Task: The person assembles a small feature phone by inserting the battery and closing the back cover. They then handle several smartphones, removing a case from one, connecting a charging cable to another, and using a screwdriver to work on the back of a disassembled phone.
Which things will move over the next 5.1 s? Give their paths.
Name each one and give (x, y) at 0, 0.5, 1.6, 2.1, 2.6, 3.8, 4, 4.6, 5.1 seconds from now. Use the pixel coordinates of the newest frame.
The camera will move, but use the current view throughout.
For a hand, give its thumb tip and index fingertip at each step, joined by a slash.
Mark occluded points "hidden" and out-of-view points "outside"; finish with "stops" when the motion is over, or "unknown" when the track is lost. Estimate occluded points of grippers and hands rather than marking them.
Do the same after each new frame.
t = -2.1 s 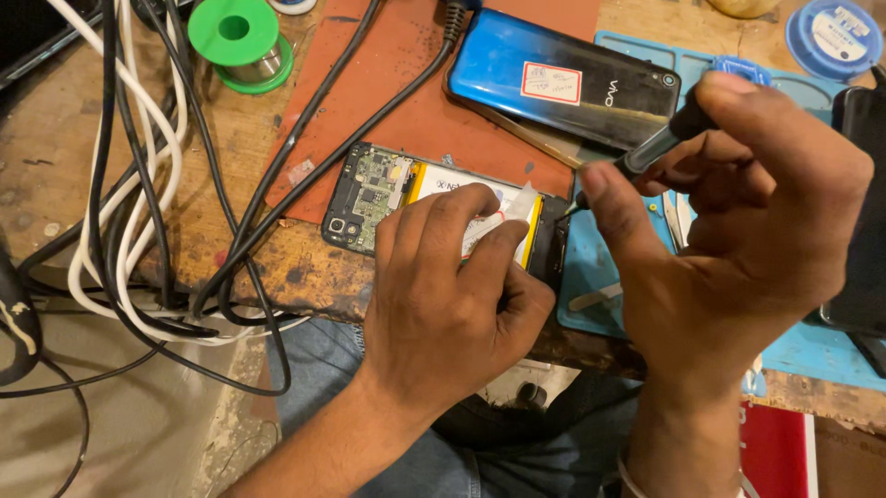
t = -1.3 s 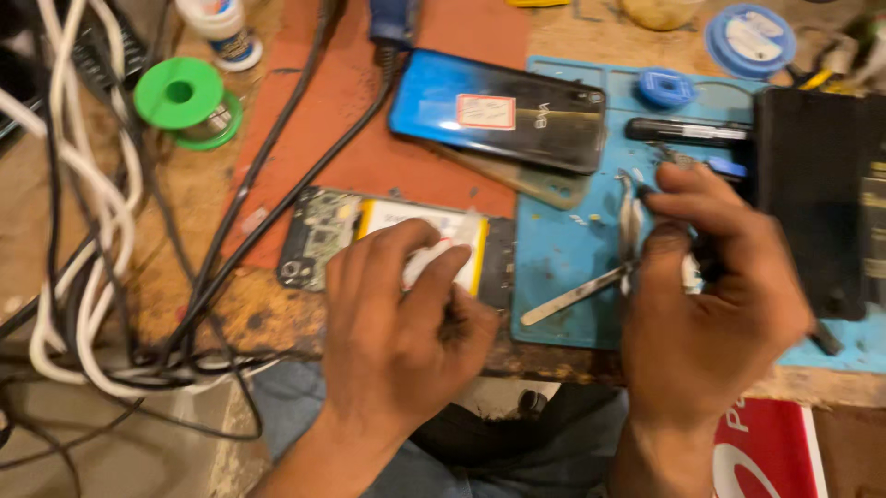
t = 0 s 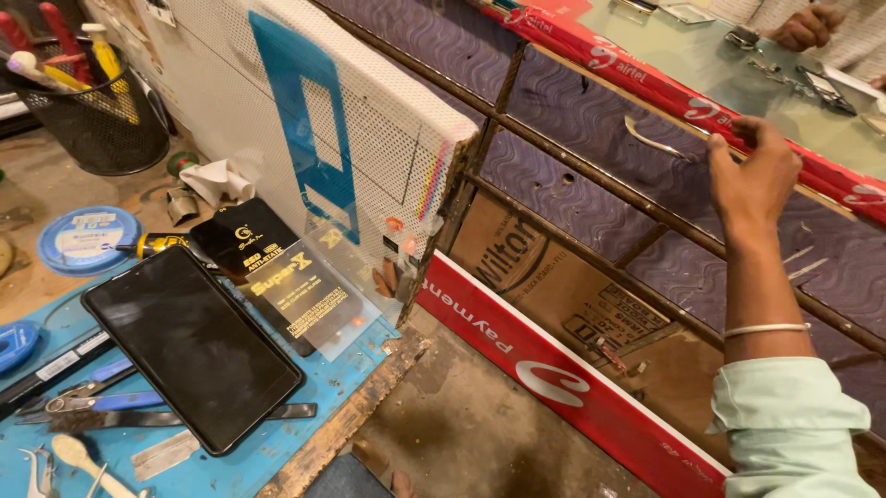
black smartphone: (192, 347) (192, 347) (192, 347) (215, 209) (249, 242) (142, 343) stops
black screen protector pack: (284, 277) (284, 277) (284, 277) (284, 277) (284, 277) (281, 206) (251, 191) (268, 230) (282, 261)
black and yellow glue tube: (161, 245) (161, 245) (161, 245) (161, 245) (161, 245) (161, 245) (161, 245) (184, 221) (165, 165)
right hand: (715, 132)/(732, 116) (471, 126)/(471, 112) (172, 322)/(224, 219) (246, 237)/(288, 166) (282, 269)/(304, 184) (309, 209)/(288, 182) (287, 232)/(251, 200) (242, 241)/(209, 180) (217, 184)/(210, 90)

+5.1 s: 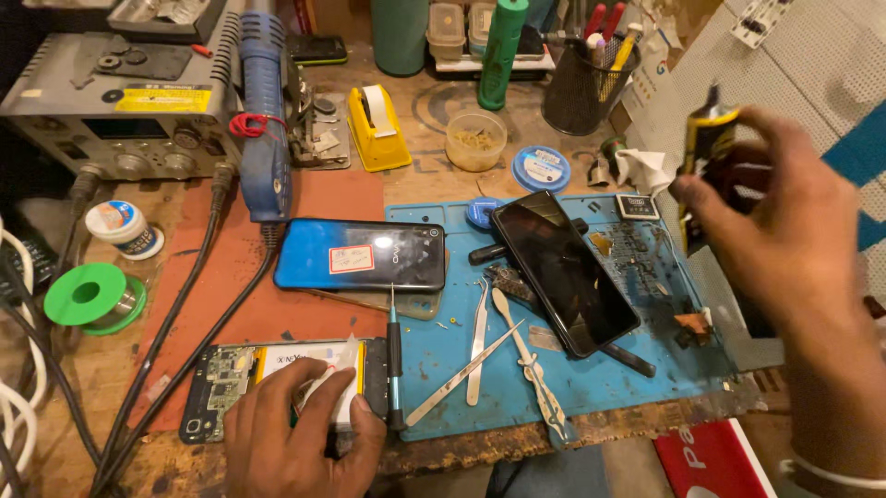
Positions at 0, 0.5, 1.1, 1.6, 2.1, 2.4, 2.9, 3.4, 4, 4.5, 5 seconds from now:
black and yellow glue tube: (706, 166) (590, 218) stops
white screwdriver with black cap: hidden hidden hidden hidden hidden (465, 271) (407, 320) (399, 327) (397, 322) (398, 321) (391, 309)
left hand: (356, 401)/(344, 372) (359, 405)/(347, 375) (360, 408)/(346, 379) (359, 407)/(348, 376) (365, 395)/(347, 367) (392, 393)/(351, 367) (412, 406)/(345, 368) stops
right hand: (681, 188)/(738, 116) (633, 176)/(650, 136) (592, 24)/(585, 8) (590, 48)/(571, 31) outside (505, 272)/(524, 224) (429, 318)/(454, 280) (426, 316)/(449, 284) (420, 303)/(443, 279) (400, 327)/(438, 284) (375, 336)/(414, 275)

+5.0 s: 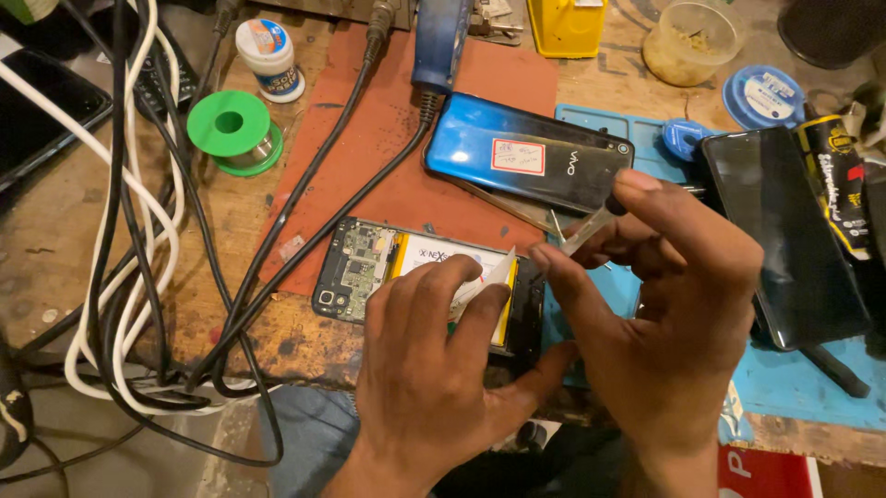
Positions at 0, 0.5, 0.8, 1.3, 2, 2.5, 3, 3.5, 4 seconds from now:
white screwdriver with black cap: (587, 231) (583, 237) (588, 233) (598, 229) (606, 236) (609, 240) (614, 243) (620, 243) (622, 240)
left hand: (558, 352)/(499, 288) (548, 349)/(497, 286) (547, 344)/(498, 289) (544, 341)/(494, 292) (543, 339)/(494, 292) (544, 339)/(496, 293) (494, 333)/(491, 287) stops
right hand: (542, 260)/(652, 193) (533, 273)/(641, 209) (548, 266)/(646, 207) (562, 272)/(658, 192) (570, 263)/(685, 201) (577, 266)/(686, 217) (578, 272)/(694, 225) (574, 269)/(704, 225) (571, 272)/(707, 210)

